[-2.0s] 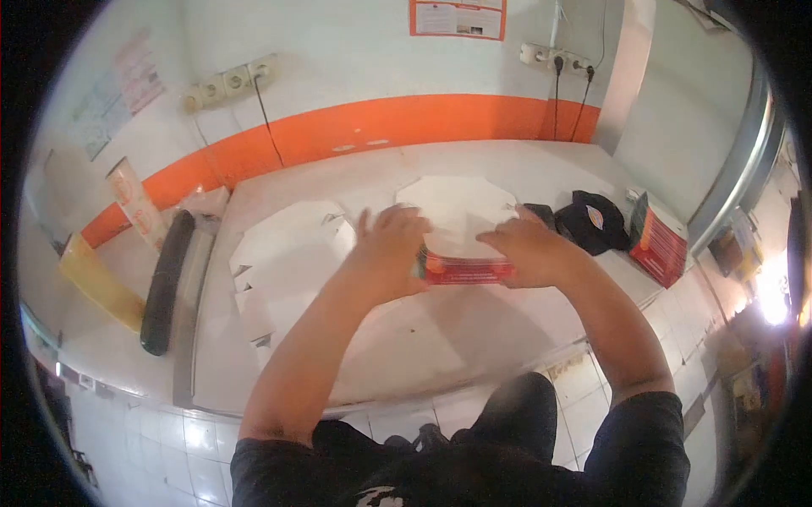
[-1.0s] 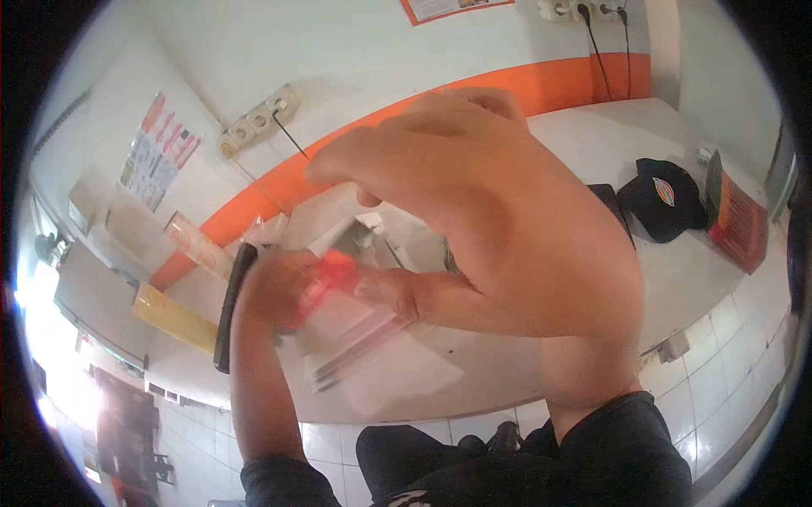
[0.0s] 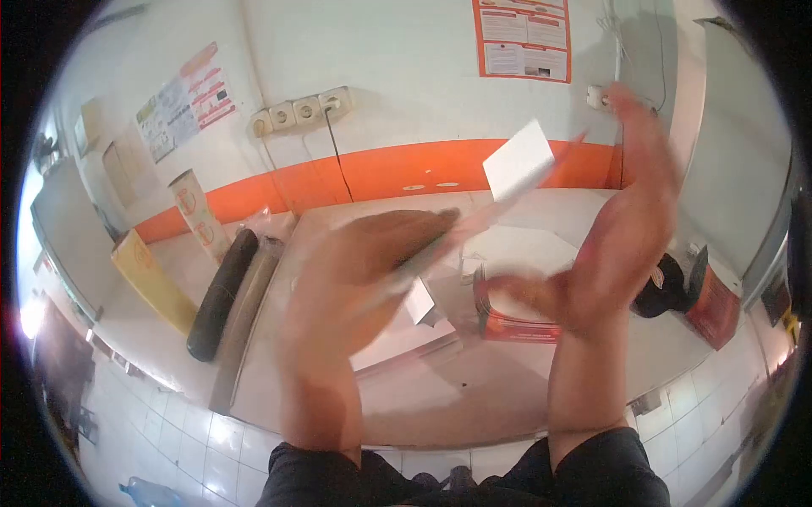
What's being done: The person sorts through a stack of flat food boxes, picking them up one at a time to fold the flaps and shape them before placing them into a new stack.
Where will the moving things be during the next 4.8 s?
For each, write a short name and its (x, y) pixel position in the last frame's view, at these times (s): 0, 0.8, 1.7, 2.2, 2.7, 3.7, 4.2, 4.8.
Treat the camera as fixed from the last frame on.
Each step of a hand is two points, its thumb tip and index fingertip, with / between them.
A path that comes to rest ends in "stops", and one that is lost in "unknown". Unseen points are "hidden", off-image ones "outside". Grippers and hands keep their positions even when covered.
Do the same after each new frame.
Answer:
red and green cardboard food box: (450, 234) (393, 210) (323, 198) (517, 219) (513, 285) stops
red and green cardboard food box: (387, 327) (387, 327) (387, 327) (387, 327) (387, 327) (374, 320) (525, 190) (474, 229)
left hand: (428, 265)/(436, 224) (404, 221)/(399, 204) (343, 186)/(368, 177) (512, 306)/(505, 266) (486, 341)/(484, 315) (367, 322)/(360, 312) (397, 193)/(327, 99) (422, 253)/(418, 214)
right hand: (485, 238)/(573, 137) (460, 223)/(490, 141) (414, 262)/(403, 205) (584, 226)/(588, 197) (558, 341)/(543, 308) (520, 351)/(525, 228) (528, 248)/(517, 194) (487, 226)/(544, 153)

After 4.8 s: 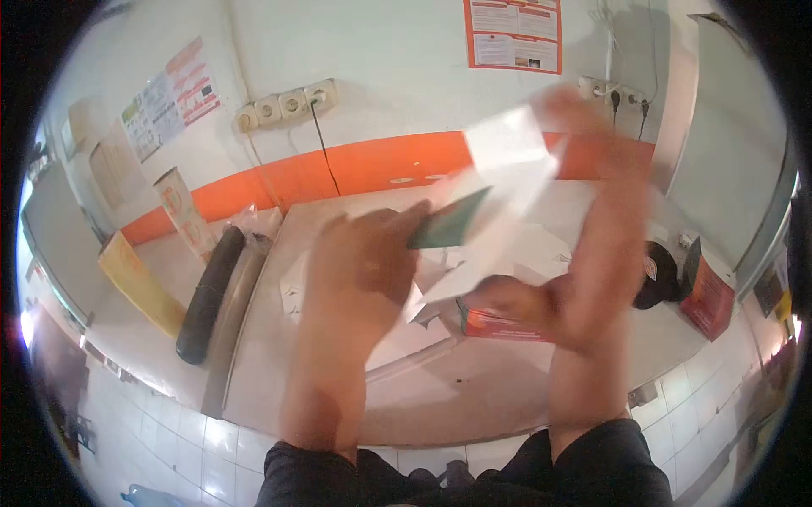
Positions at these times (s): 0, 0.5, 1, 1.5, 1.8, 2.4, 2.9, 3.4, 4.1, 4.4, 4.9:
red and green cardboard food box: (469, 222) (448, 212) (352, 155) (372, 207) (311, 196) (489, 212) (500, 284) (507, 292) stops
red and green cardboard food box: (381, 330) (381, 330) (381, 330) (381, 330) (381, 330) (381, 330) (381, 330) (381, 330) (387, 216) (485, 169) (427, 187)
left hand: (414, 247)/(409, 207) (413, 210)/(407, 196) (416, 231)/(416, 225) (309, 157)/(350, 154) (322, 158)/(357, 165) (495, 294)/(482, 246) (468, 334)/(467, 317) (458, 335)/(465, 290) (299, 214)/(308, 205) (355, 156)/(281, 96) (385, 233)/(383, 195)
right hand: (486, 218)/(548, 140) (482, 215)/(496, 172) (528, 148)/(554, 95) (444, 300)/(424, 215) (415, 269)/(405, 205) (574, 231)/(581, 204) (541, 338)/(535, 307) (553, 342)/(545, 314) (477, 239)/(488, 156) (504, 218)/(501, 186) (527, 178)/(570, 124)

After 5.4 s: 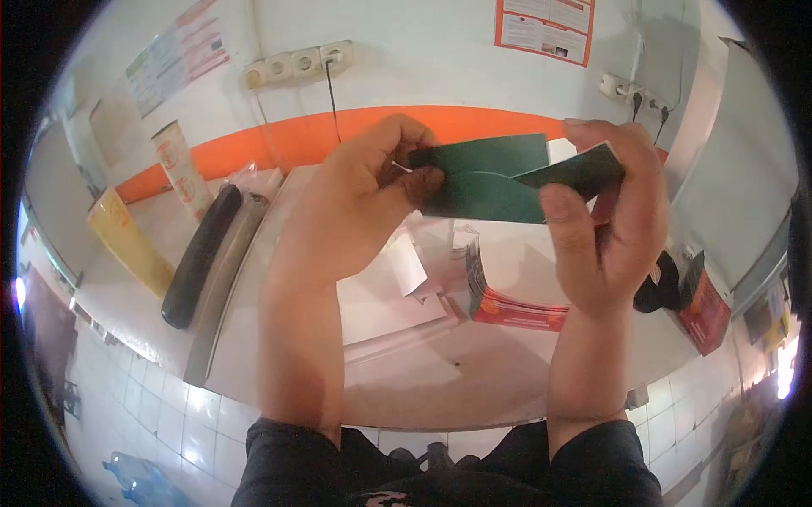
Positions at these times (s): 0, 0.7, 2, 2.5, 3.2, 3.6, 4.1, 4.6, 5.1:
red and green cardboard food box: (482, 177) (451, 120) (529, 241) (532, 244) (533, 274) (541, 271) stops
red and green cardboard food box: (374, 292) (374, 292) (374, 292) (374, 292) (374, 292) (374, 292) (368, 253) (552, 118) (478, 200)
left hand: (432, 179)/(431, 154) (465, 257)/(466, 207) (502, 311)/(502, 277) (526, 290)/(520, 286) (476, 318)/(482, 307) (415, 335)/(428, 288) (338, 246)/(338, 241) (381, 146)/(278, 26) (420, 225)/(421, 172)
right hand: (537, 179)/(569, 130) (647, 125)/(641, 103) (569, 268)/(587, 244) (581, 278)/(580, 262) (559, 335)/(552, 304) (561, 322)/(564, 270) (572, 316)/(608, 197) (533, 214)/(542, 163) (535, 181)/(600, 130)

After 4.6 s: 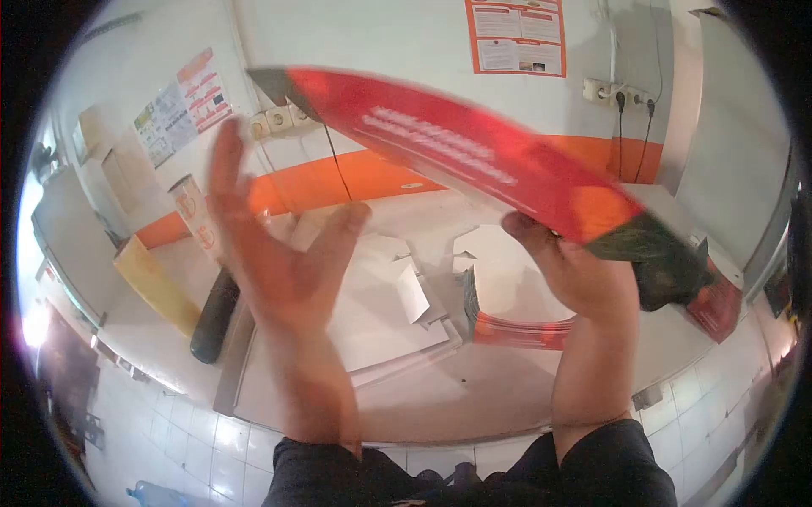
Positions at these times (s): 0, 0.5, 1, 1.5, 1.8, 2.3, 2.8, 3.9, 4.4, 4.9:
red and green cardboard food box: (476, 165) (440, 238) (414, 211) (412, 152) (341, 226) (364, 190) (508, 282) (549, 293) stops
red and green cardboard food box: (374, 304) (374, 304) (374, 304) (374, 304) (374, 304) (374, 304) (374, 304) (381, 326) (406, 300) (406, 279)
left hand: (355, 206)/(262, 128) (401, 261)/(397, 217) (389, 218)/(380, 200) (426, 297)/(421, 237) (300, 178)/(339, 166) (452, 228)/(462, 218) (484, 346)/(482, 314) (372, 329)/(367, 321) (377, 288)/(369, 286) (365, 254)/(354, 251)
right hand: (491, 241)/(495, 196) (464, 221)/(507, 170) (444, 232)/(457, 173) (584, 131)/(571, 109) (419, 294)/(398, 244) (462, 240)/(462, 187) (540, 311)/(547, 270) (487, 337)/(480, 209) (530, 296)/(532, 207) (523, 279)/(529, 208)

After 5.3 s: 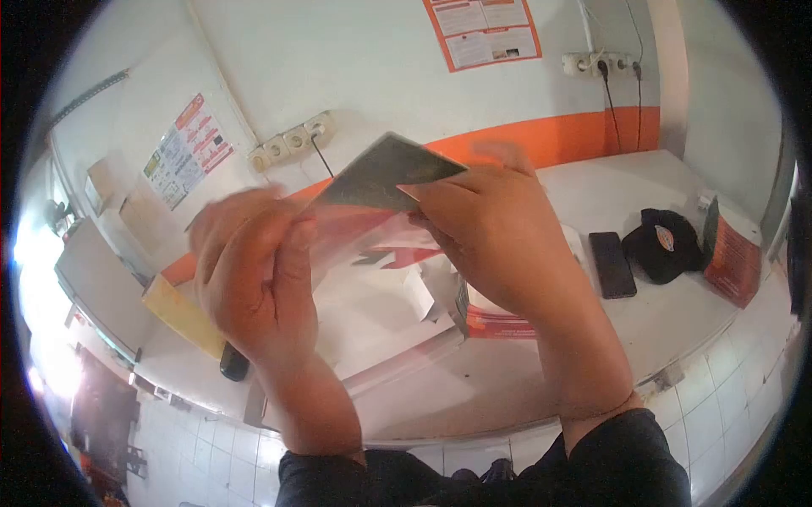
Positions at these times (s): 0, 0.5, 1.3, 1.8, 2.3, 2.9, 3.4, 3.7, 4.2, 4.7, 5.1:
red and green cardboard food box: (374, 209) (347, 202) (344, 228) (338, 183) (273, 240) (312, 201) (498, 280) (506, 281) (478, 280) stops
red and green cardboard food box: (368, 311) (368, 311) (368, 311) (368, 311) (368, 311) (368, 311) (368, 311) (368, 311) (368, 311) (355, 292) (399, 175)
left hand: (284, 220)/(266, 204) (364, 255)/(349, 229) (343, 226)/(329, 212) (335, 247)/(345, 198) (299, 211)/(315, 191) (358, 230)/(387, 207) (478, 333)/(480, 304) (478, 330)/(477, 315) (434, 339)/(431, 298) (333, 287)/(337, 281) (305, 199)/(234, 170)
right hand: (431, 219)/(442, 211) (415, 185)/(445, 139) (385, 231)/(392, 170) (473, 154)/(447, 103) (366, 272)/(360, 218) (425, 226)/(393, 184) (539, 297)/(545, 263) (561, 331)/(544, 299) (540, 326)/(524, 280) (449, 278)/(424, 165) (447, 211)/(438, 182)

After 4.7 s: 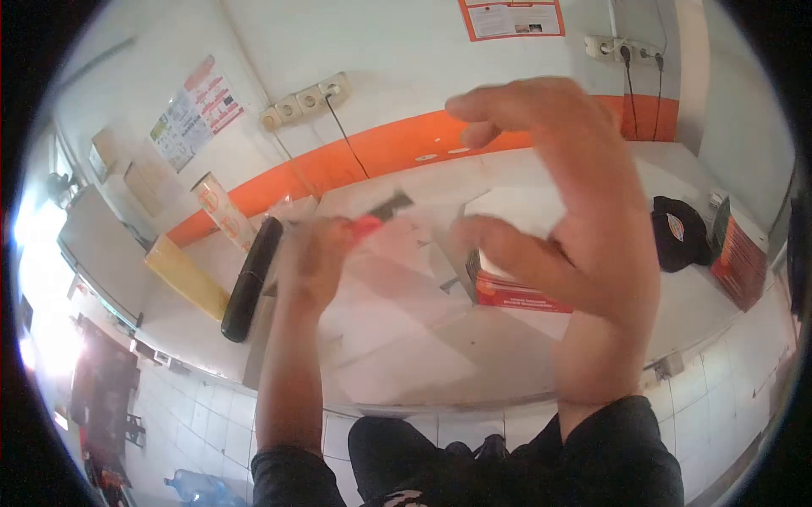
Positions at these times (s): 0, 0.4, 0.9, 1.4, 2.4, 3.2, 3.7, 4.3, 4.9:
red and green cardboard food box: (368, 247) (431, 127) (419, 167) (404, 180) (347, 182) (471, 162) (522, 243) (525, 254) (524, 252)
stack of flat cardboard food boxes: hidden (386, 280) (386, 280) (386, 280) (386, 280) (386, 280) (386, 280) (386, 280) (362, 297)
left hand: (344, 243)/(349, 237) (328, 140)/(255, 106) (382, 215)/(383, 178) (372, 184)/(367, 166) (292, 155)/(316, 142) (470, 229)/(456, 189) (487, 301)/(491, 276) (485, 308)/(489, 265) (331, 372)/(320, 351)
right hand: (480, 226)/(464, 106) (472, 166)/(464, 136) (405, 182)/(445, 88) (417, 179)/(431, 128) (389, 221)/(378, 171) (548, 170)/(554, 138) (561, 299)/(549, 259) (568, 308)/(560, 280) (451, 303)/(456, 301)

